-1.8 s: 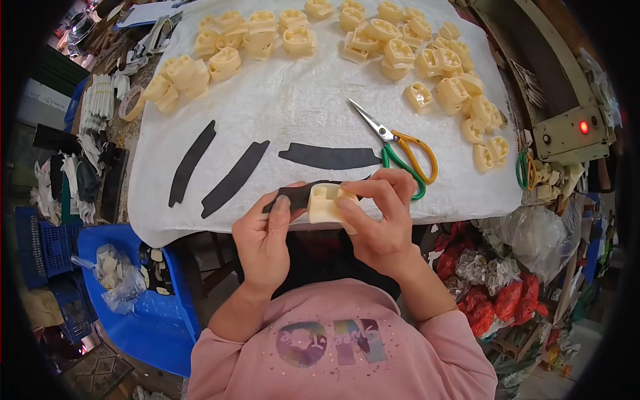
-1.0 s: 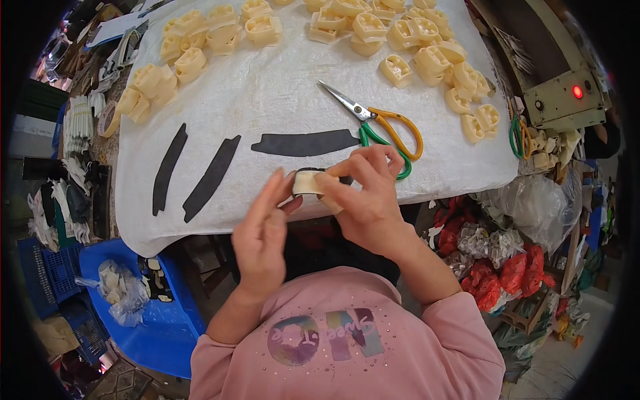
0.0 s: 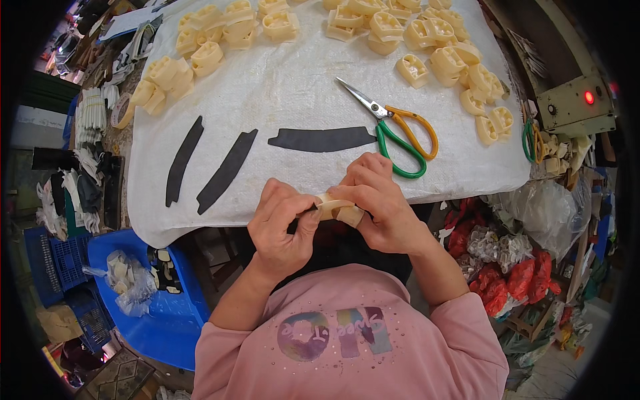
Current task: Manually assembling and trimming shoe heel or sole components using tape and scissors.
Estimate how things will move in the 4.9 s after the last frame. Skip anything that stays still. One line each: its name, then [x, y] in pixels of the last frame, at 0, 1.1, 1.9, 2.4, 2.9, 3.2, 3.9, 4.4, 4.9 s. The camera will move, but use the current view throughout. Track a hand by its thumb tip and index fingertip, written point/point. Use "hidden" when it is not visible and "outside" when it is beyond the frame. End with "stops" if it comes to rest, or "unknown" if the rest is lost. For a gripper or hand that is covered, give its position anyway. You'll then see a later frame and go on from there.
cream plastic heel block: [328, 207] [324, 217] [330, 194] [341, 208] [336, 196] [341, 196] [347, 191] [329, 203] [344, 220]
black curved strip: [313, 207] [339, 189] [324, 177] [337, 185] [316, 203] [322, 196] [341, 167] [324, 178] [328, 196]
left hand: [325, 205]/[311, 207] [322, 235]/[311, 232] [320, 212]/[325, 210] [332, 220]/[332, 223] [329, 205]/[318, 198] [336, 200]/[327, 193] [344, 228]/[343, 216] [318, 198]/[324, 164] [314, 204]/[331, 156]
right hand: [347, 216]/[331, 197] [371, 176]/[357, 183] [360, 201]/[346, 180] [347, 219]/[332, 174] [349, 200]/[340, 180] [350, 193]/[348, 184] [357, 213]/[350, 155] [333, 224]/[337, 174] [335, 198]/[327, 198]

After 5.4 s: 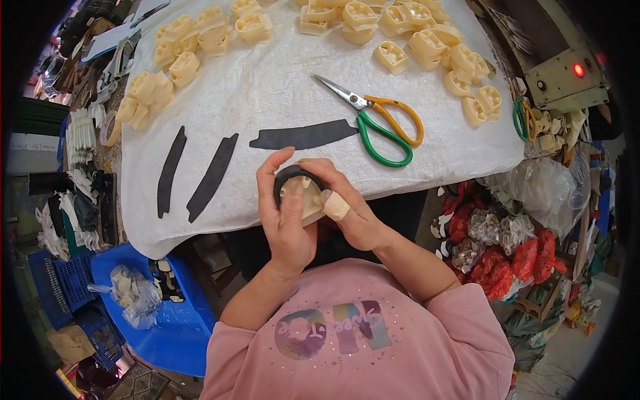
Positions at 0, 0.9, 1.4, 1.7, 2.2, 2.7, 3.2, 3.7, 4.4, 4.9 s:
cream plastic heel block: [302, 198] [310, 195] [319, 196] [314, 183] [266, 172] [238, 182] [261, 189] [285, 194] [287, 195] [297, 196]
black curved strip: [291, 172] [316, 214] [328, 214] [325, 199] [256, 144] [229, 156] [253, 165] [275, 172] [276, 167] [273, 181]
left hand: [288, 187]/[283, 150] [320, 212]/[298, 167] [332, 204]/[305, 168] [331, 189]/[298, 162] [230, 171]/[270, 137] [208, 179]/[240, 156] [226, 185]/[261, 167] [250, 190]/[280, 170] [249, 187]/[282, 167] [279, 213]/[273, 215]
right hand: [326, 202]/[298, 167] [336, 166]/[321, 166] [337, 172]/[328, 174] [331, 167]/[320, 150] [377, 221]/[351, 189] outside [303, 203]/[290, 189] [312, 204]/[300, 192] [315, 194]/[293, 178] [316, 193]/[295, 185]

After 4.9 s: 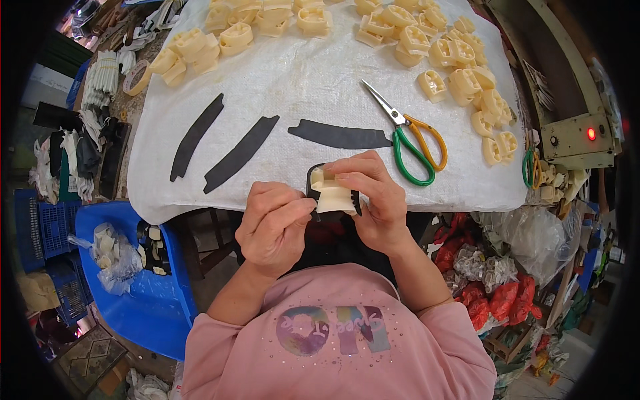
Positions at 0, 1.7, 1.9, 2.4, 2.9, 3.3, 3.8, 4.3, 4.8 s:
black curved strip: [339, 136] [334, 134] [313, 152] [307, 155] [291, 152] [285, 157] [309, 168] [311, 173] [317, 168]
cream plastic heel block: [432, 85] [432, 85] [432, 85] [429, 80] [364, 163] [363, 158] [345, 196] [344, 189] [336, 181]
left hand: [310, 203]/[309, 203] [262, 184]/[270, 172] [309, 149]/[330, 140] [300, 149]/[322, 139] [278, 151]/[297, 133] [273, 157]/[296, 139] [299, 173]/[334, 156] [301, 180]/[338, 162] [294, 173]/[320, 160]
right hand: [346, 192]/[338, 179] [359, 150]/[355, 143] [373, 158]/[370, 142] [430, 101]/[437, 81] [373, 173]/[367, 146] [377, 172]/[371, 147] [359, 191]/[365, 187] [355, 187]/[364, 178] [359, 197]/[348, 179]

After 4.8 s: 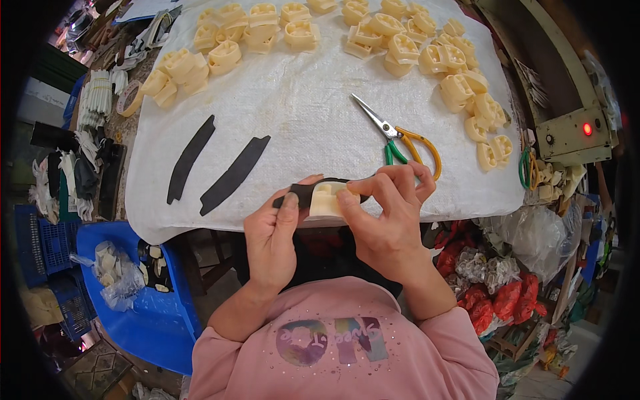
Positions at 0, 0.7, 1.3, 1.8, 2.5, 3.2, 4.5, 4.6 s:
black curved strip: [310, 188] [344, 182] [329, 199] [329, 201] [328, 201] [352, 204] [339, 203] [338, 203]
cream plastic heel block: [329, 201] [338, 198] [336, 215] [345, 211] [345, 219] [339, 224] [348, 222] [347, 221]
left hand: [287, 195]/[312, 180] [324, 211]/[327, 188] [327, 212]/[344, 199] [326, 222]/[322, 214] [341, 232]/[333, 226] [335, 245]/[328, 238] [336, 233]/[338, 236] [337, 232]/[337, 233]
right hand: [353, 214]/[341, 200] [356, 214]/[347, 200] [351, 225]/[341, 212] [354, 222]/[347, 204] [355, 225]/[344, 211] [381, 213]/[374, 200] [350, 223]/[342, 183] [348, 219]/[341, 181]

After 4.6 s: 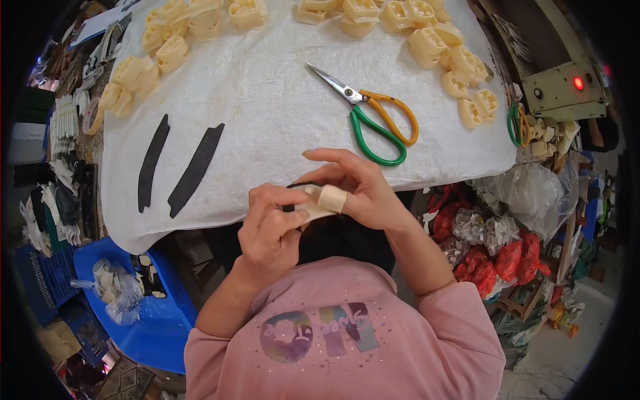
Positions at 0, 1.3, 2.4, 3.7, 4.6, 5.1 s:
black curved strip: [302, 184] [316, 170] [293, 195] [314, 180] [298, 177] [301, 154]
cream plastic heel block: [312, 203] [322, 194] [313, 216] [296, 181] [310, 197] [294, 182]
left hand: [306, 215]/[303, 218] [324, 223]/[314, 208] [276, 193]/[288, 144] [311, 209]/[278, 145] [320, 207]/[297, 175] [313, 188]/[274, 167]
right hand: [316, 200]/[304, 159] [334, 206]/[314, 159] [300, 202]/[289, 199] [312, 187]/[307, 156] [321, 176]/[308, 162] [301, 196]/[304, 142]

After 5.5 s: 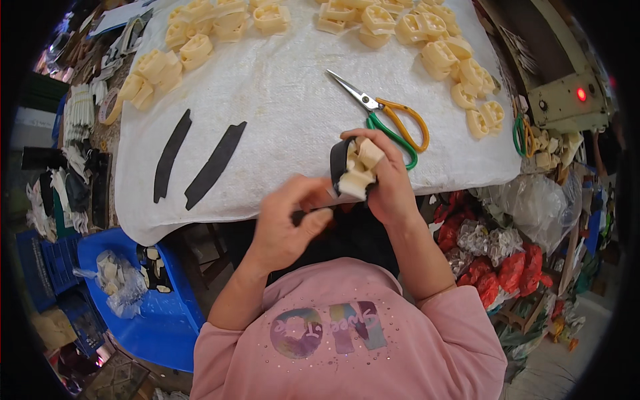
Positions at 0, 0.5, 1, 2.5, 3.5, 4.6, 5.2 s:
black curved strip: [339, 160] [318, 177] [319, 183] [134, 248] hidden hidden hidden
cream plastic heel block: [356, 170] [333, 195] [330, 201] [134, 254] hidden hidden hidden
black curved strip: [216, 166] [216, 166] [216, 166] [216, 166] [250, 125] [227, 126] [278, 119]
cream plastic heel block: [439, 56] [439, 56] [439, 56] [439, 56] [439, 56] [293, 83] [317, 65]
cream plastic heel block: [438, 70] [438, 70] [438, 70] [438, 70] [438, 70] [295, 99] [291, 81]
left hand: [333, 213]/[325, 192] [302, 206]/[313, 207] [313, 208]/[319, 210] [137, 263]/[130, 256] [257, 124]/[275, 106] [222, 127]/[245, 98] [274, 116]/[273, 88]
right hand: [362, 149]/[346, 134] [338, 175]/[317, 173] [333, 169]/[310, 182] [284, 170]/[270, 150] [347, 90]/[337, 59] [315, 104]/[297, 75] [326, 81]/[327, 56]

